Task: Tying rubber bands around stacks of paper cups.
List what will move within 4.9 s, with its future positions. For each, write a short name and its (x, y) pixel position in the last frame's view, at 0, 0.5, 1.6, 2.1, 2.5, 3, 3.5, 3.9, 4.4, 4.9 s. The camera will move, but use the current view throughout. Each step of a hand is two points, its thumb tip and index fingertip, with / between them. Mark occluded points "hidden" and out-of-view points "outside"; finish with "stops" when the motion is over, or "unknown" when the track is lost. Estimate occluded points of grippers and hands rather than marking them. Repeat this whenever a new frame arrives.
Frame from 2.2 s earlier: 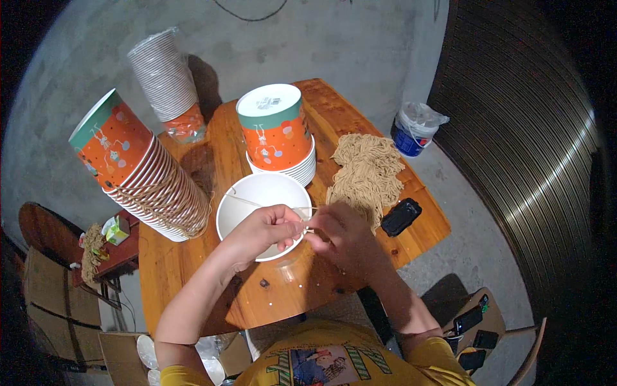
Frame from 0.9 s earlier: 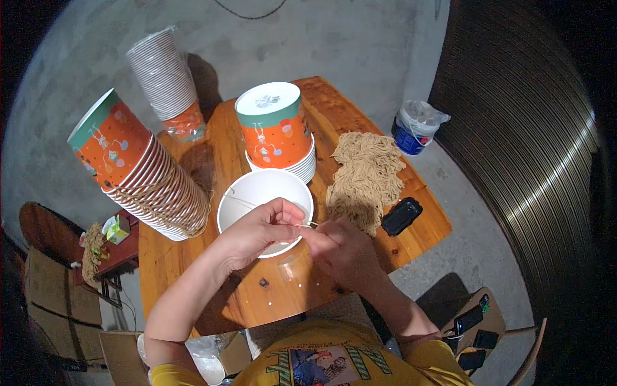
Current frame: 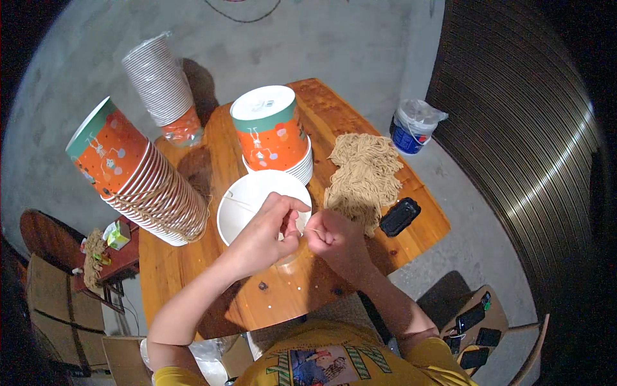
piece of tan twine: (303, 232) (303, 230) (298, 230) (297, 235) (297, 235) (298, 232) (299, 227) (302, 230) (302, 233) (294, 241)
left hand: (293, 232)/(304, 208) (294, 235)/(296, 228) (296, 239)/(297, 227) (291, 236)/(287, 230) (290, 235)/(286, 232) (296, 234)/(290, 215) (298, 231)/(291, 212) (299, 235)/(297, 211) (293, 231)/(292, 227) (278, 233)/(278, 227)
right hand: (312, 235)/(314, 234) (309, 234)/(310, 231) (308, 237)/(310, 237) (304, 245)/(305, 241) (302, 242)/(304, 237) (303, 233)/(307, 232) (310, 236)/(309, 231) (310, 237)/(310, 234) (307, 248)/(310, 249) (298, 261)/(302, 259)

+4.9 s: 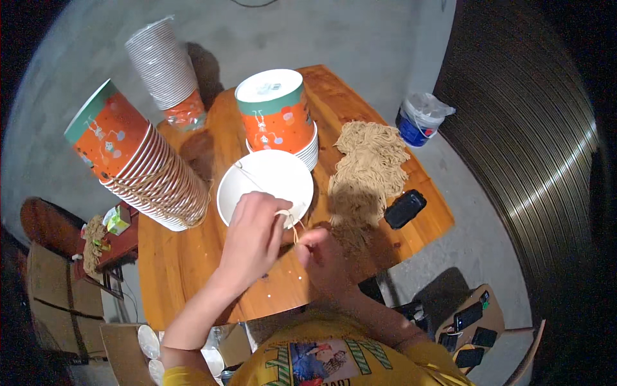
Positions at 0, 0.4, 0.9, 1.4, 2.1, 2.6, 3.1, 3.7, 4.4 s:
orange and green paper bucket: (265, 193) (264, 197) (280, 191) (287, 190) (294, 186) (291, 186) (246, 200) (81, 180) (78, 109)
piece of tan twine: (296, 229) (294, 237) (297, 234) (299, 236) (300, 237) (297, 227) (310, 180) (133, 81) (106, 130)
left hand: (279, 220)/(280, 214) (284, 245)/(291, 244) (291, 237)/(296, 240) (295, 246)/(301, 244) (289, 231)/(290, 232) (268, 235)/(267, 223) (239, 294)/(173, 210) (98, 240)/(19, 183) (58, 108)/(33, 96)
right hand: (299, 250)/(303, 247) (300, 268)/(301, 263) (302, 278)/(297, 269) (302, 272)/(298, 267) (304, 284)/(295, 284) (328, 248)/(320, 225) (310, 150)/(316, 152) (155, 60)/(142, 66) (103, 104)/(103, 82)

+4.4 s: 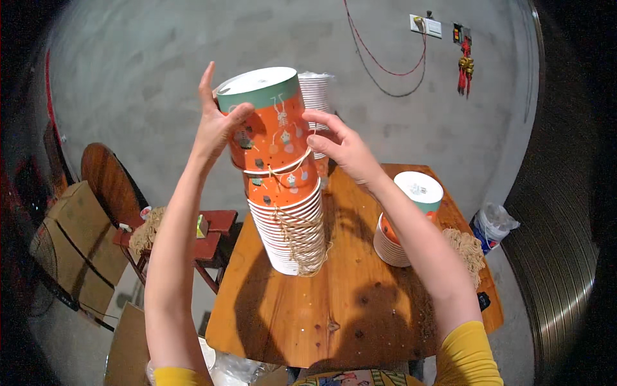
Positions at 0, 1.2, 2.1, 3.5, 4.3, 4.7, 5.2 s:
orange and green paper bucket: (265, 121) (277, 156) stops
orange and green paper bucket: (412, 205) (410, 211) (414, 202) (394, 288) (369, 281) (379, 282) (387, 282)
left hand: (254, 106)/(210, 65) (398, 257)/(372, 226) (399, 244)/(374, 223) (388, 311)/(388, 302) (380, 310)/(380, 304) (392, 315)/(390, 308) (410, 304)/(410, 293)
right hand: (311, 140)/(305, 116) (416, 206)/(419, 197) (421, 194)/(425, 186) (420, 315)/(434, 298) (387, 317)/(389, 310) (449, 276)/(450, 276) (452, 274)/(450, 279)

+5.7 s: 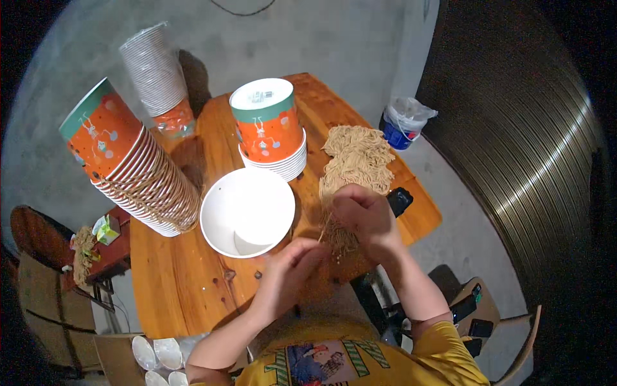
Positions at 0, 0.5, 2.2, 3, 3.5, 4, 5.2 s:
piece of tan twine: (324, 230) (320, 238) (289, 250) (282, 244) (281, 244) (284, 239) (281, 222)
left hand: (318, 252)/(323, 249) (290, 282)/(297, 283) (268, 264)/(260, 255) (265, 254)/(262, 241) (265, 242)/(266, 227) (272, 232)/(268, 234) (283, 225)/(287, 225)
right hand: (337, 203)/(333, 207) (353, 190)/(353, 194) (294, 258)/(300, 256) (285, 251)/(292, 246) (284, 247)/(291, 241) (288, 244)/(294, 240) (291, 213)/(285, 213)

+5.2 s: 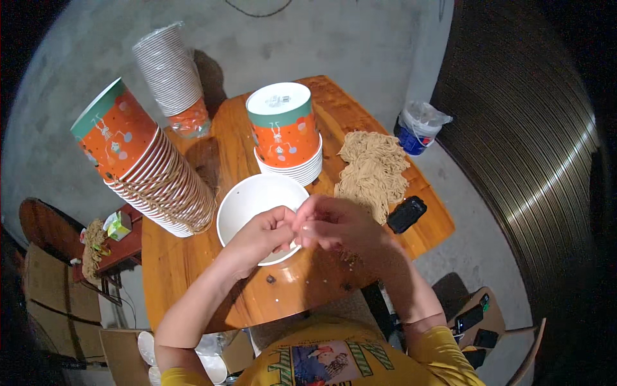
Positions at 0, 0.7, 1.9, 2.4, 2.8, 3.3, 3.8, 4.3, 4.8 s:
piece of tan twine: (296, 230) (310, 225) (309, 229) (309, 233) (310, 238) (313, 236) stops
left hand: (298, 232)/(301, 232) (304, 232)/(306, 234) (301, 236)/(308, 215) (303, 236)/(301, 230) (300, 238)/(296, 234) (307, 240)/(306, 220) (310, 238)/(309, 215) (310, 237)/(306, 218) (311, 240)/(311, 218)
right hand: (306, 221)/(300, 221) (318, 238)/(324, 233) (313, 232)/(320, 232) (315, 238)/(321, 236) (312, 244)/(316, 240) (317, 235)/(322, 238) stops

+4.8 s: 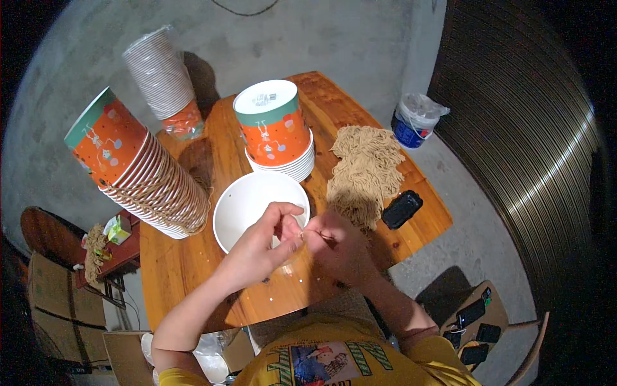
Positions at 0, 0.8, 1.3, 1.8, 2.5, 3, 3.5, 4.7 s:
orange and green paper bucket: (261, 214) (261, 214) (261, 214) (261, 214) (261, 214) (263, 214) (262, 215) (267, 198)
piece of tan twine: (302, 234) (303, 241) (308, 242) (305, 244) (306, 249) (301, 255) (299, 260) (270, 276)
left hand: (299, 239)/(298, 217) (293, 236)/(290, 232) (297, 239)/(297, 233) (298, 237)/(293, 233) (296, 237)/(290, 234) (287, 239)/(287, 235) (270, 273)/(266, 269) (260, 245)/(275, 243)
right hand: (308, 236)/(311, 233) (312, 244)/(311, 247) (322, 233)/(314, 237) (306, 247)/(309, 251) (315, 254)/(314, 255) (310, 264)/(310, 267) (307, 284)/(303, 285) (285, 322)/(285, 314)

